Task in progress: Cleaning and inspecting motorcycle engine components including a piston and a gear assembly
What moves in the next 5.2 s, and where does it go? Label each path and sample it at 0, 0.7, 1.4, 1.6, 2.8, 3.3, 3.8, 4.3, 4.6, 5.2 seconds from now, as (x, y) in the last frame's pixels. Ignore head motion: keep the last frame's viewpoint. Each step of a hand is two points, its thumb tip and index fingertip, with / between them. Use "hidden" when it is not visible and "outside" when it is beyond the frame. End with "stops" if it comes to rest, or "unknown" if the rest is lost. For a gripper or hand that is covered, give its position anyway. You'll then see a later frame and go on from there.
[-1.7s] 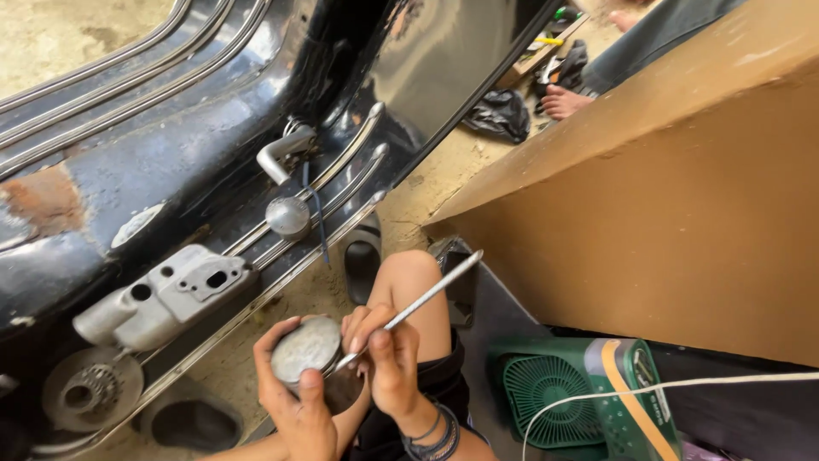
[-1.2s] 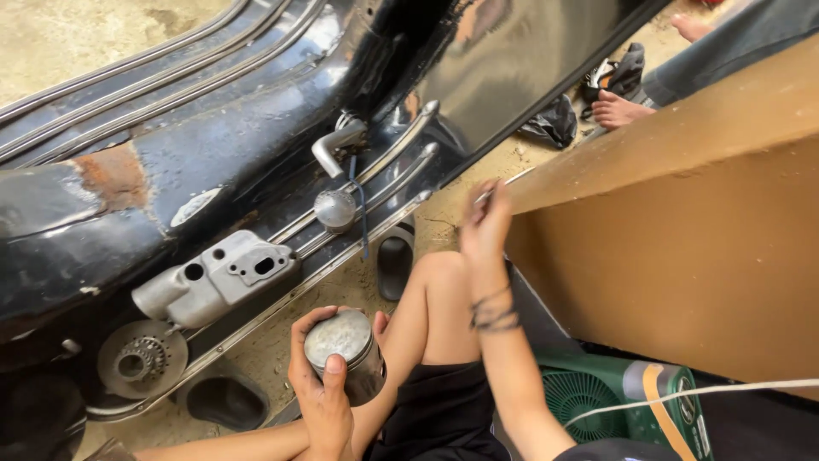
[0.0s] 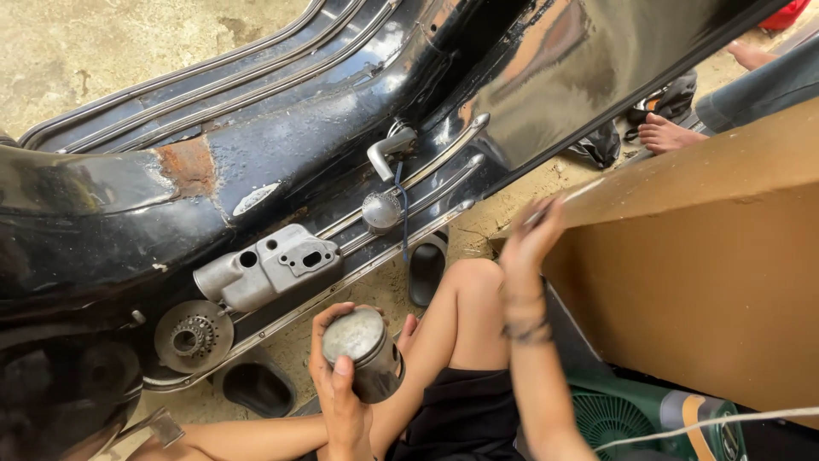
silver metal piston: (363, 352) (361, 428) outside outside outside outside outside outside outside outside
long thin metal scraper: (563, 201) (479, 419) outside outside outside (538, 218) (633, 179) (495, 315) outside outside
left hand: (354, 359)/(352, 309) (375, 444)/(350, 373) outside/(341, 426) outside/(352, 458) outside outside/(329, 457) outside/(332, 419) outside/(320, 423) outside/(330, 431) outside
right hand: (564, 195)/(543, 209) (441, 445)/(403, 430) outside outside outside (527, 216)/(515, 231) (623, 170)/(604, 180) (487, 318)/(469, 339) outside outside

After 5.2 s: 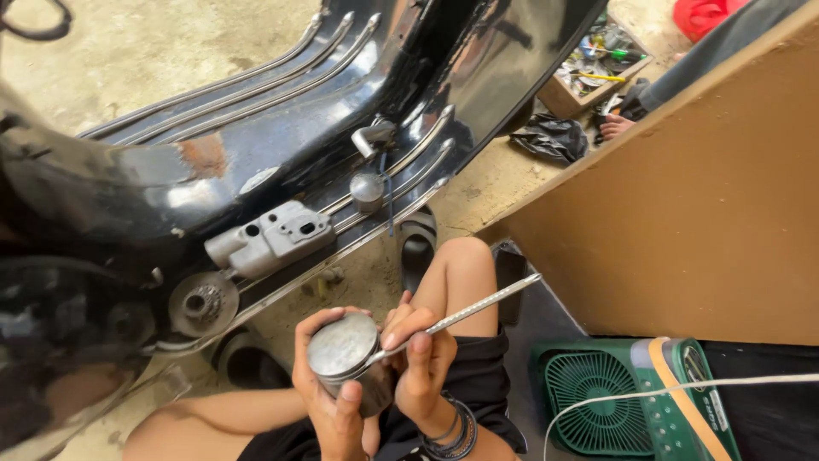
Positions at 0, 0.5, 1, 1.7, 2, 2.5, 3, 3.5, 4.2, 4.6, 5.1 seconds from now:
silver metal piston: (349, 360) (339, 394) (318, 417) (309, 358) (327, 346) (338, 185) (332, 187) (319, 197) stops
long thin metal scraper: (453, 319) (480, 341) (461, 370) (428, 275) (402, 285) (413, 273) (410, 272) (406, 271) (408, 277) (442, 267) (400, 421)
gear assembly with round metal disc: (202, 303) (202, 303) (202, 303) (202, 303) (202, 303) (202, 303) (202, 303) (214, 300) (206, 332) (290, 288) (303, 394)
left hand: (347, 389)/(343, 315) (318, 430)/(302, 335) (283, 450)/(282, 348) (285, 340)/(319, 339) (305, 324)/(329, 326) (353, 205)/(338, 164) (343, 201)/(330, 167) (229, 286)/(205, 274) (233, 331)/(201, 319) (264, 381)/(258, 353) (306, 384)/(310, 343)
right hand: (424, 337)/(392, 347) (419, 362)/(396, 363) (416, 385)/(396, 377) (399, 275)/(389, 278) (374, 281)/(366, 282) (392, 265)/(377, 269) (389, 265)/(375, 269) (384, 270)/(372, 276) (384, 274)/(373, 282) (382, 271)/(369, 258) (352, 415)/(322, 404)

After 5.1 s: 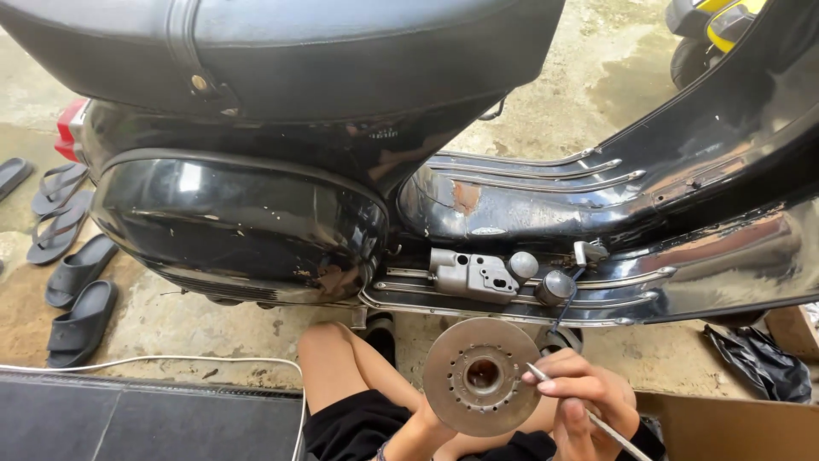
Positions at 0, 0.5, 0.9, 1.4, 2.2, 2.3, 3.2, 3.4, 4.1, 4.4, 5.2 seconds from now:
long thin metal scraper: (596, 420) (567, 418) (528, 414) (486, 411) (538, 457) outside (513, 447) (515, 448) (528, 446) (574, 410) (556, 425)
gear assembly with round metal disc: (482, 376) (445, 358) (424, 358) (427, 364) (462, 395) (463, 397) (453, 386) (453, 384) (457, 396) (444, 349) (469, 367)
left hand: (477, 374)/(489, 352) (477, 351)/(473, 330) (457, 353)/(454, 332) (455, 358)/(456, 343) (477, 365)/(488, 381) (468, 364)/(496, 379) (436, 347)/(481, 371) (442, 345)/(473, 373) (463, 353)/(474, 378) (456, 363)/(447, 322) (449, 398)/(448, 335)
right hand: (569, 395)/(545, 379) (502, 374)/(505, 373) (479, 387)/(482, 366) (436, 372)/(441, 371) (491, 412)/(490, 408) (496, 417)/(492, 420) (460, 406)/(475, 402) (459, 406)/(474, 407) (470, 410)/(480, 407) (541, 390)/(541, 384) (520, 409)/(539, 375)

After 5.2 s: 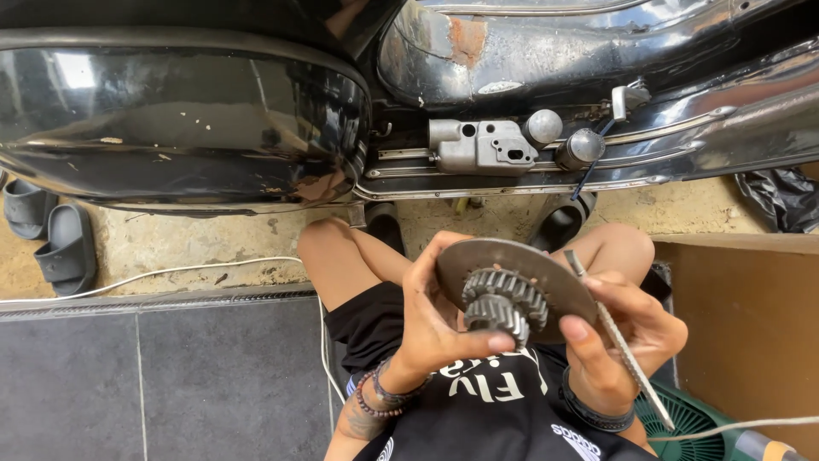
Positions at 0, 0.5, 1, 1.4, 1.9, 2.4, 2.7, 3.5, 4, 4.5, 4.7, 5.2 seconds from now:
long thin metal scraper: (619, 341) (654, 396) (678, 354) (689, 389) (684, 387) (642, 375) (658, 390) (622, 353) (626, 343) (717, 324) (742, 414) outside
gear assembly with round metal disc: (514, 292) (483, 308) (487, 322) (494, 333) (471, 341) (448, 389) (475, 391) (439, 362) (421, 338) (478, 300) (539, 353) outside
left hand: (500, 348)/(483, 254) (492, 355)/(437, 291) (502, 371)/(451, 300) (510, 389)/(457, 317) (492, 391)/(447, 337) (482, 433)/(437, 371) (508, 436)/(467, 378) (477, 407)/(435, 348) (454, 385)/(410, 327) (500, 344)/(468, 290) (553, 400)/(528, 345) outside
right hand: (575, 326)/(595, 281) (593, 370)/(598, 349) (647, 368)/(614, 336) (643, 382)/(600, 350) (582, 366)/(561, 346) (561, 369)/(542, 355) (581, 377)/(561, 358) (561, 335)/(543, 329) (536, 329)/(521, 319) (648, 308)/(616, 290) (677, 390)/(656, 354) outside

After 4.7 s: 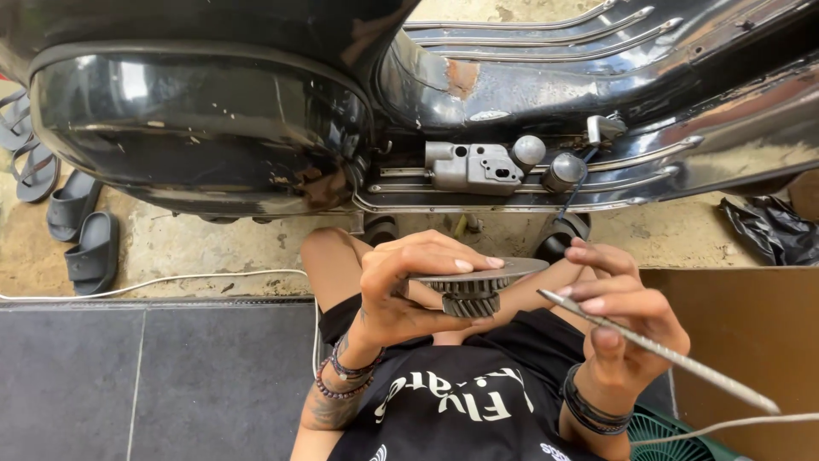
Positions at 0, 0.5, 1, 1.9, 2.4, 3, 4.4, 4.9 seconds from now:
long thin metal scraper: (658, 350) outside outside outside outside (752, 343) (552, 223) (549, 220)
gear assembly with round metal disc: (475, 280) (531, 436) outside outside (591, 418) (552, 293) (422, 223) (419, 233)
left hand: (489, 325)/(464, 270) outside/(524, 436) outside outside (610, 342)/(583, 360) (566, 332)/(538, 273) (440, 245)/(414, 208) (440, 253)/(418, 221)
right hand: (603, 330)/(590, 307) (637, 445)/(618, 424) outside outside (675, 427)/(662, 422) (641, 310)/(626, 298) (482, 214)/(471, 221) (478, 222)/(469, 232)

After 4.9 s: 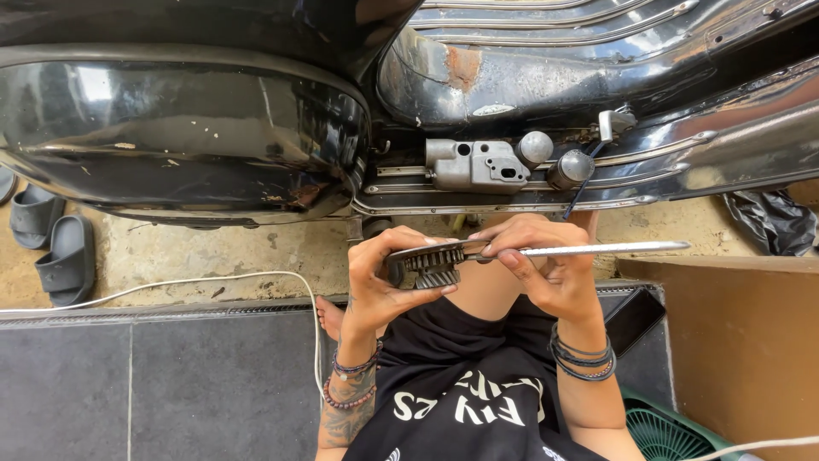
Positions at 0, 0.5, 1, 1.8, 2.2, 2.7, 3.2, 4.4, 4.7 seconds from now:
long thin metal scraper: (578, 250) (579, 247) (579, 244) (574, 258) (571, 249) (575, 262) (572, 263) (558, 287) (549, 302)
gear assembly with round metal disc: (433, 260) (434, 262) (438, 262) (435, 262) (436, 264) (436, 265) (436, 267) (425, 235) (417, 251)
left hand: (455, 281)/(431, 247) (457, 286)/(433, 252) (463, 279)/(450, 250) (460, 280)/(445, 250) (458, 277)/(449, 251) (460, 279)/(448, 253) (462, 278)/(451, 253) (326, 230)/(400, 171) (340, 221)/(399, 199)
right hand: (500, 251)/(487, 259) (505, 252)/(490, 261) (494, 244)/(484, 253) (499, 254)/(485, 257) (492, 251)/(481, 258) (502, 260)/(486, 261) (492, 267)/(480, 271) (505, 274)/(488, 265) (496, 287)/(479, 281)

